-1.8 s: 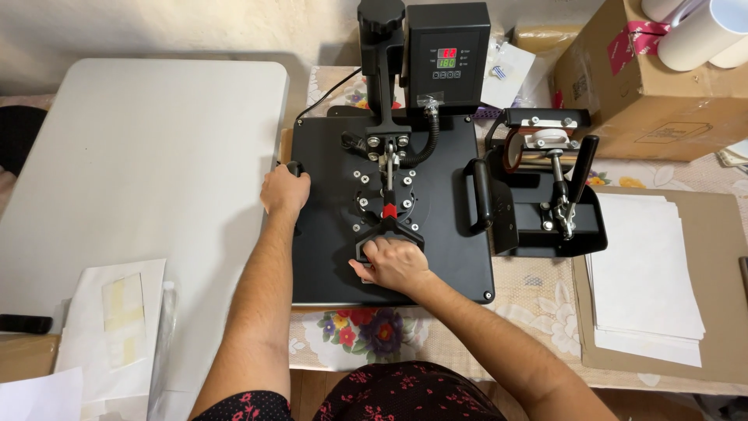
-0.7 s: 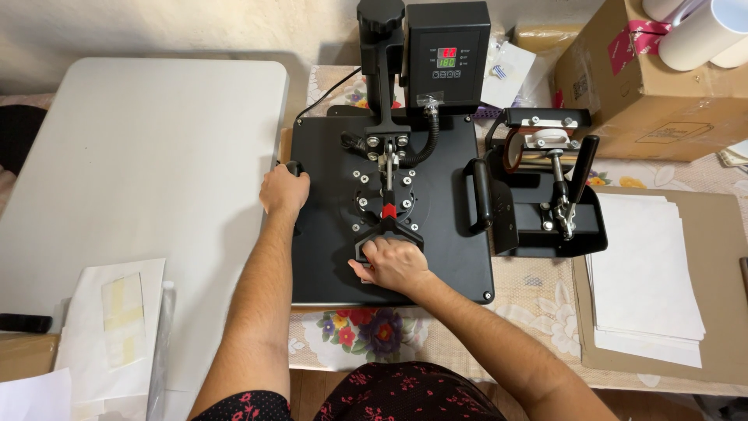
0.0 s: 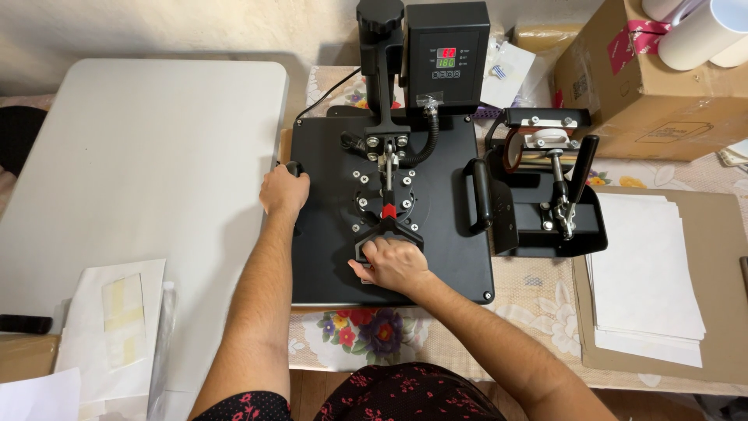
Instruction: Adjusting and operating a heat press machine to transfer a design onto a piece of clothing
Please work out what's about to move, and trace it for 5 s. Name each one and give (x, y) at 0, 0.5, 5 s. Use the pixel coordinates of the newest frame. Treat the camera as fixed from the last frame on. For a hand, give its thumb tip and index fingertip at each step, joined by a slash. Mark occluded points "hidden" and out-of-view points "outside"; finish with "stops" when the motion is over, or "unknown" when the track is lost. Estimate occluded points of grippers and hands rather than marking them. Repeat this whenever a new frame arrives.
left hand: (300, 176)/(289, 179) (308, 168)/(289, 165) (356, 225)/(334, 237)
right hand: (352, 264)/(377, 259) (351, 264)/(375, 257) outside

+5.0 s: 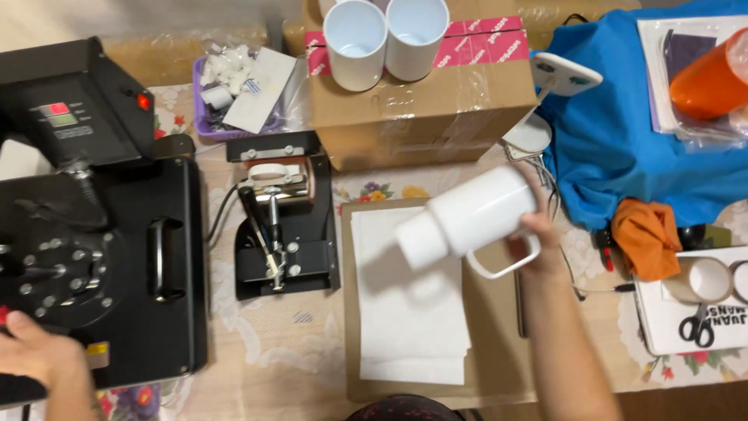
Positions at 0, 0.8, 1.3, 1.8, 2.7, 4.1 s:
white travel tumbler with handle and black lid: (470, 216) (121, 335) (32, 396) (25, 413) (35, 413) (84, 366)
left hand: (7, 313)/outside (81, 327)/(16, 322) (89, 401)/outside (61, 399)/outside outside/(16, 370) outside/(93, 361)
right hand: (524, 221)/(517, 164) (128, 370)/(147, 284) outside/(29, 354) outside outside/(34, 363) outside/(147, 334)

